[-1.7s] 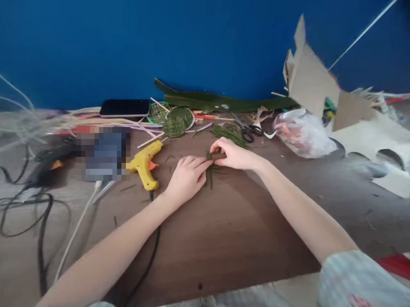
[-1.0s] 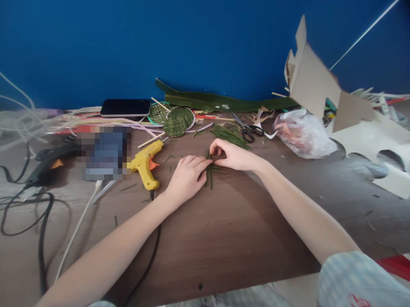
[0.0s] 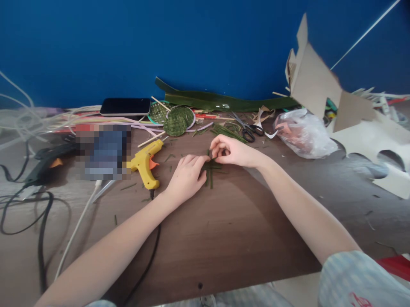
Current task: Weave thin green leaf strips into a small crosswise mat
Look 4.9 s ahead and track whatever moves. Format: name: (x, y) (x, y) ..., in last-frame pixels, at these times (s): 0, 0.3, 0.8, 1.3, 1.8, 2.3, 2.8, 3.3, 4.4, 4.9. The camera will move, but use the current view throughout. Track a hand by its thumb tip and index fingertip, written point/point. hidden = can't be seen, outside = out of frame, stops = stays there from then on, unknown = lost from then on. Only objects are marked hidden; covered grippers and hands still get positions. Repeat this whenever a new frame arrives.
right hand: (217, 161)/(213, 151) (216, 159)/(213, 151) (213, 156)/(213, 154) (218, 159)/(215, 159) (212, 156)/(215, 156) (214, 153)/(214, 153) (217, 174)/(213, 164) (215, 173)/(209, 160) (217, 168)/(213, 166) (218, 169)/(213, 170)

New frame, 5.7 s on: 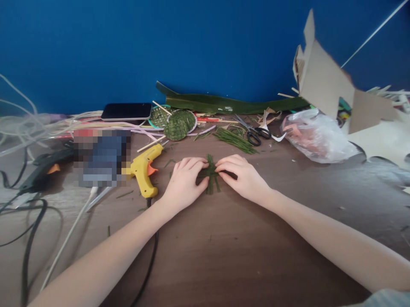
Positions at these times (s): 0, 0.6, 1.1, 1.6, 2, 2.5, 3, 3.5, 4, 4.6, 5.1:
thin green leaf strip: hidden hidden hidden hidden hidden hidden (239, 145) (239, 141) (223, 151) (233, 148) (233, 146)
left hand: (206, 177)/(208, 169) (204, 176)/(208, 169) (205, 175)/(208, 168) (204, 177)/(207, 168) (206, 176)/(208, 168) (200, 172)/(206, 167) (189, 172)/(201, 162) (191, 170)/(199, 161) (186, 162)/(194, 157) (202, 175)/(205, 179) (198, 168)/(200, 167)
right hand: (221, 172)/(216, 175) (221, 172)/(216, 175) (219, 172)/(214, 172) (218, 175)/(214, 172) (217, 176)/(214, 172) (238, 150)/(235, 150) (243, 145)/(248, 149) (243, 142)/(245, 148) (223, 149)/(226, 156) (234, 141)/(235, 150) (235, 141)/(237, 149)

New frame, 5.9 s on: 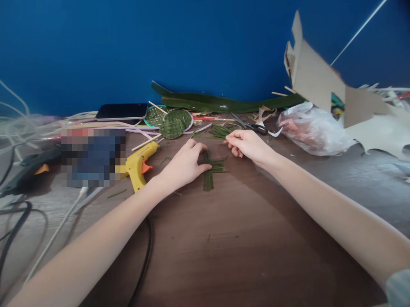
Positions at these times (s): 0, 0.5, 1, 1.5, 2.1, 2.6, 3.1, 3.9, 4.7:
thin green leaf strip: (224, 142) (223, 143) (218, 153) (202, 159) (203, 162) (214, 142) (214, 124) (210, 158) (209, 151)
left hand: (209, 166)/(207, 151) (210, 166)/(206, 151) (193, 144)/(194, 146) (194, 158)/(198, 161) (216, 193)/(216, 170) (207, 174)/(202, 162) (192, 165)/(195, 160) (191, 162)/(201, 161) (196, 167)/(206, 163)
right hand: (227, 138)/(227, 145) (225, 139)/(227, 145) (219, 152)/(224, 155) (206, 152)/(206, 154) (204, 153)/(202, 155) (218, 129)/(219, 128) (222, 125)/(226, 124) (219, 158)/(218, 158) (212, 148)/(211, 150)

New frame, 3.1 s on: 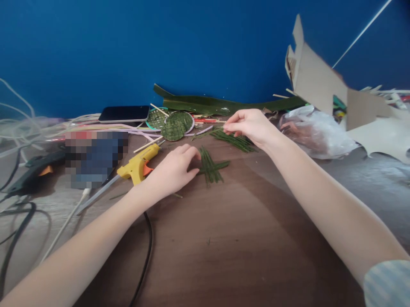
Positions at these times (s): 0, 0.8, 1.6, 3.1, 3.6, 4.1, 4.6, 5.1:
thin green leaf strip: (216, 127) (211, 161) (211, 154) hidden hidden hidden hidden hidden
left hand: (194, 168)/(197, 163) (193, 164)/(202, 164) (197, 170)/(208, 165) (196, 167)/(202, 165) stops
right hand: (224, 128)/(227, 126) (221, 160)/(220, 161) (213, 151)/(213, 153) (209, 160)/(202, 150) (209, 161)/(204, 152) (210, 157)/(208, 151) (207, 150)/(209, 151) (211, 151)/(211, 144)

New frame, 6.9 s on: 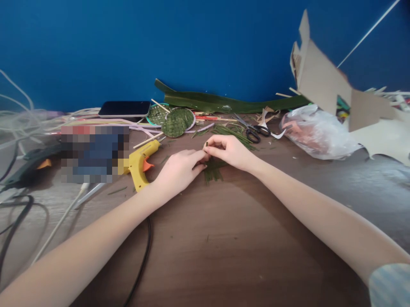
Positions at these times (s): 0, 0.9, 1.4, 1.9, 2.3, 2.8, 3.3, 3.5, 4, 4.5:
left hand: (202, 166)/(204, 164) (201, 162)/(200, 163) (202, 165)/(203, 160) (202, 171)/(204, 151) (202, 171)/(206, 149) (202, 170)/(206, 154) (203, 170)/(202, 163) stops
right hand: (205, 151)/(207, 153) (216, 157)/(213, 158) (213, 161)/(215, 160) (213, 162)/(215, 161) (213, 165)/(215, 164) (214, 161)/(216, 161) (212, 163)/(215, 160) stops

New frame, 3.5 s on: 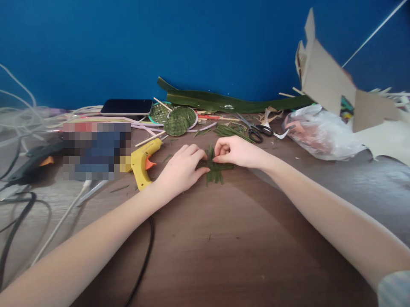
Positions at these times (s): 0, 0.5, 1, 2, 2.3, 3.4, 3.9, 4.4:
left hand: (206, 169)/(203, 163) (206, 169)/(202, 164) (206, 169)/(204, 163) (206, 168)/(216, 162) (208, 168)/(217, 164) (204, 169)/(210, 162) (203, 167)/(207, 162) (204, 170)/(207, 163)
right hand: (214, 161)/(218, 158) (214, 162)/(219, 159) (215, 164)/(219, 160) (213, 151)/(212, 152) (208, 151)/(209, 150) (214, 149)/(207, 146) (219, 151)/(219, 153) (216, 157)/(211, 151)

